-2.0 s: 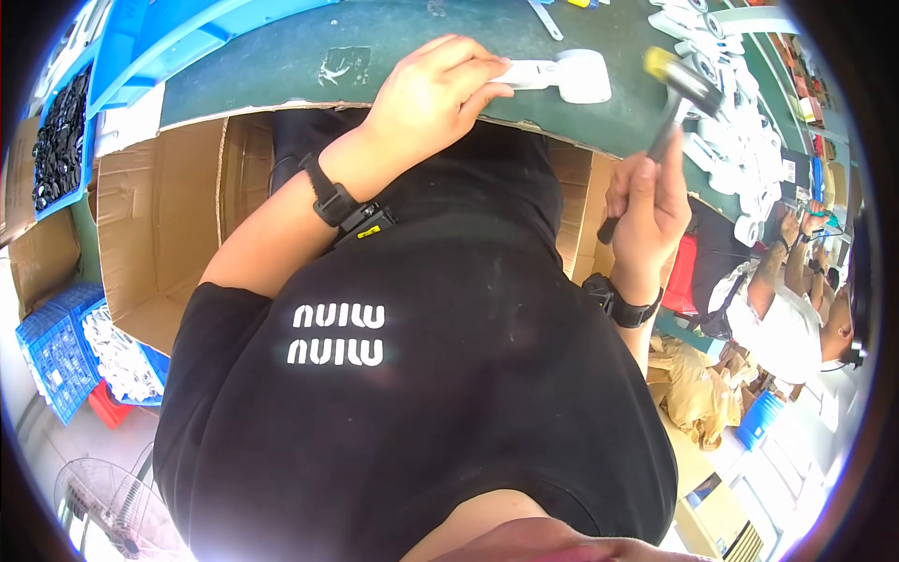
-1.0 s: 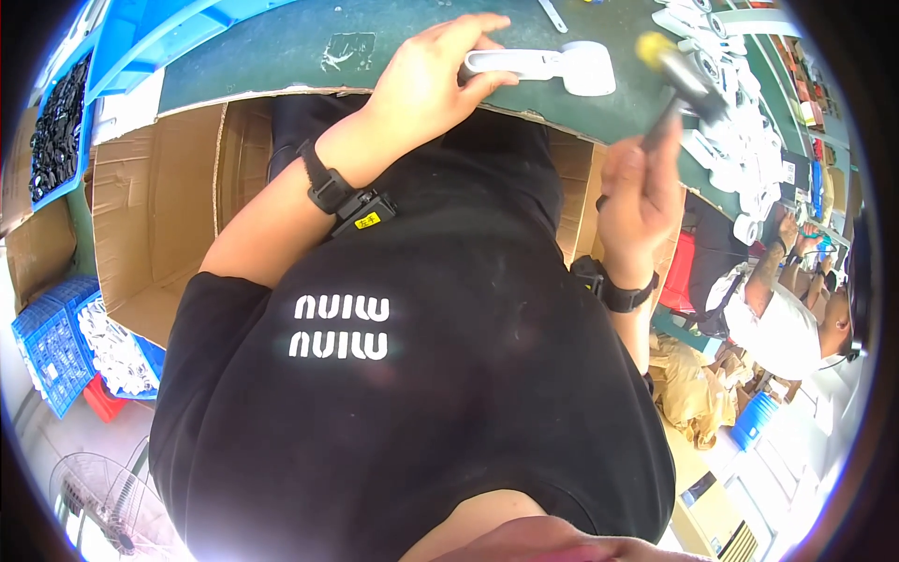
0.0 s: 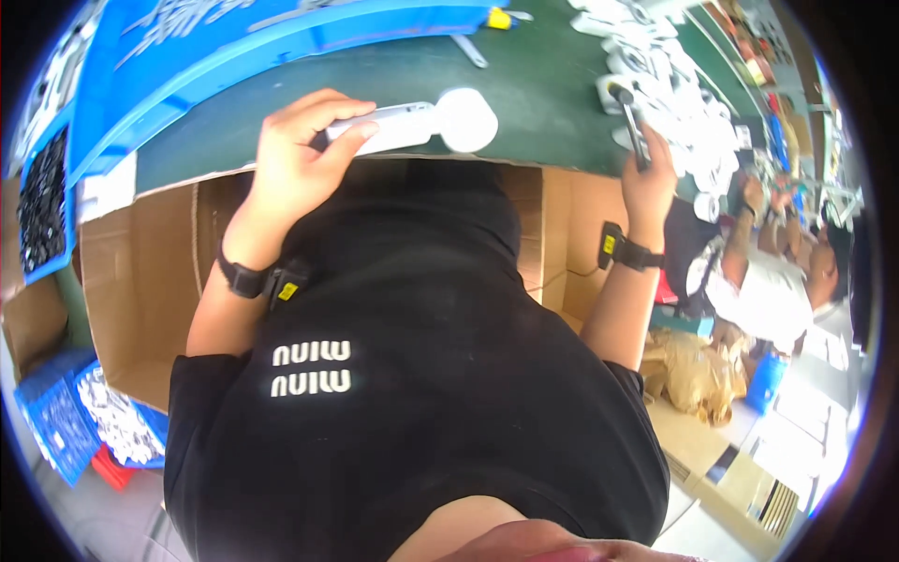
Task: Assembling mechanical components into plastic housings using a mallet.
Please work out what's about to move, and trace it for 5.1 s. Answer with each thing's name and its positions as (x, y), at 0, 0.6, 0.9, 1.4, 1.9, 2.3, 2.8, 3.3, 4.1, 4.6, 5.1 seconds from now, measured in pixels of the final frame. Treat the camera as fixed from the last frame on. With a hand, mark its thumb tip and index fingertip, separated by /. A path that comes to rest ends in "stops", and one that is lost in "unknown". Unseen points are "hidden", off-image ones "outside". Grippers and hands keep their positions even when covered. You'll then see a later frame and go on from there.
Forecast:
yellow and black mallet: (634, 131) (444, 169) (418, 209) (468, 128) (599, 99) (623, 138) (597, 84) (547, 78) (518, 79) (532, 89) (574, 140)
white plastic fan housing: (419, 124) (141, 279) (174, 319) hidden hidden hidden hidden hidden hidden hidden hidden
white plastic fan housing: (649, 146) (467, 104) (369, 104) (425, 96) (494, 88) (494, 88) (494, 88) (449, 102) (433, 102) stops
gray plastic strip: hidden hidden hidden hidden hidden hidden (512, 72) (464, 97) (480, 101) (491, 101) (493, 101)
left hand: (363, 128)/(369, 111) (105, 294)/(117, 292) (157, 309)/(159, 326) (148, 247)/(151, 259) outside outside (502, 73)/(498, 62) (449, 113)/(441, 85) (465, 107)/(459, 95) (453, 108)/(458, 104) (456, 108)/(461, 105)
right hand: (638, 153)/(642, 120) (492, 162)/(457, 139) (470, 182)/(450, 186) (502, 133)/(493, 100) (554, 108)/(543, 88) (573, 131)/(567, 111) (546, 87)/(530, 61) (499, 89)/(497, 95) (491, 97)/(497, 100) (533, 120)/(536, 85) (568, 173)/(573, 140)

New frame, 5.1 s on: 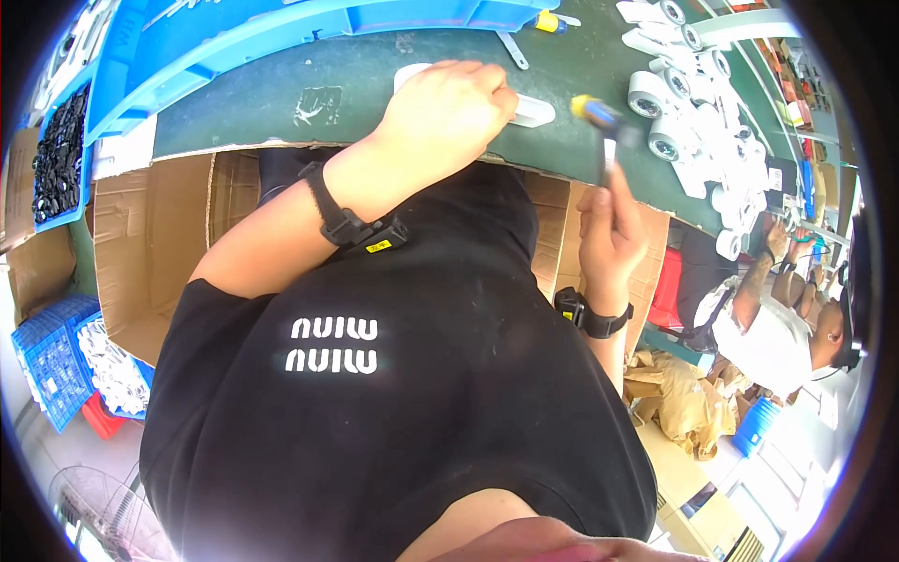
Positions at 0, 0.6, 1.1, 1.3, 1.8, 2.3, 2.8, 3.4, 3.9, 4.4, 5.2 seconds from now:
yellow and black mallet: (607, 157) (593, 150) (566, 120) (620, 116) (524, 105) (605, 139) (499, 120) (583, 99) (585, 115) (586, 124) (593, 105)
white plastic fan housing: (472, 98) (466, 113) (466, 89) (470, 88) (461, 92) (468, 91) (467, 90) (369, 105) (394, 101) stops
gray plastic strip: (530, 105) (490, 95) (455, 88) (460, 86) (451, 90) (442, 94) (427, 96) (422, 84) hidden hidden hidden
left hand: (491, 107)/(496, 105) (471, 136)/(501, 130) (443, 107)/(448, 89) (446, 107)/(451, 92) (443, 109)/(445, 92) (453, 111)/(431, 61) (449, 108)/(436, 76) (425, 105)/(432, 68) (486, 86)/(490, 61) outside outside
right hand: (596, 190)/(607, 157) (586, 175)/(593, 142) (563, 157)/(563, 114) (597, 153)/(619, 108) (537, 144)/(540, 98) (560, 162)/(568, 111) (518, 155)/(510, 113) (578, 121)/(563, 96) (568, 138)/(563, 108) (564, 142)/(559, 116) (567, 128)/(549, 108)

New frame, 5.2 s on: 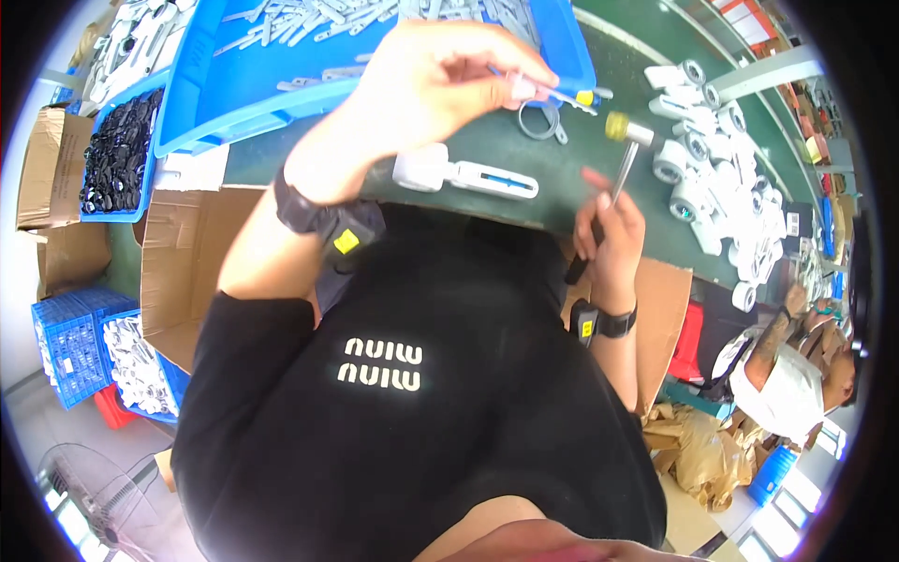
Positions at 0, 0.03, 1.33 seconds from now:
yellow and black mallet: (621, 176) (621, 171) (553, 159)
gray plastic strip: (548, 91) (549, 108) (495, 173)
left hand: (523, 80)/(544, 66) (515, 105)/(538, 97) (475, 182)/(471, 165)
right hand: (598, 197)/(584, 178) (600, 191)/(580, 170) (530, 176)/(531, 171)

